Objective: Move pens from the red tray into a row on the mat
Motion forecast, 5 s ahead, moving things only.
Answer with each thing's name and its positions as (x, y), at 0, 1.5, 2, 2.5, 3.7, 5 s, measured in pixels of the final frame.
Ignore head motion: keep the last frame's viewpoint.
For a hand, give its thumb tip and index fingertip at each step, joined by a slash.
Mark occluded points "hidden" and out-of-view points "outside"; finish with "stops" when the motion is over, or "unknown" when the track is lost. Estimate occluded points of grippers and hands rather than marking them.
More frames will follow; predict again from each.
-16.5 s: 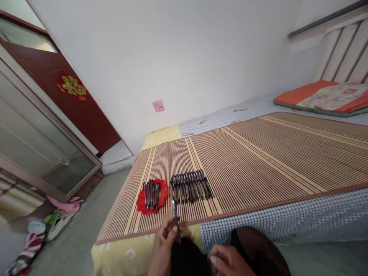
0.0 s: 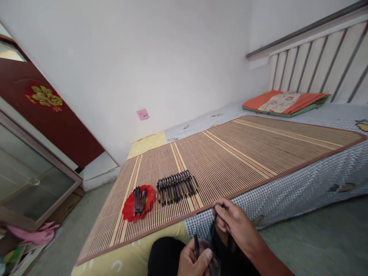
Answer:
black gel pen: (197, 247) hidden hidden (185, 222) (193, 205) hidden
clear and black pen cap: (221, 207) (201, 220) (201, 180) (199, 173) (197, 175) (201, 177)
right hand: (214, 203)/(214, 207) (198, 221)/(202, 230) (199, 180)/(201, 184) (197, 173)/(198, 177) (195, 175)/(196, 178) (200, 178)/(200, 180)

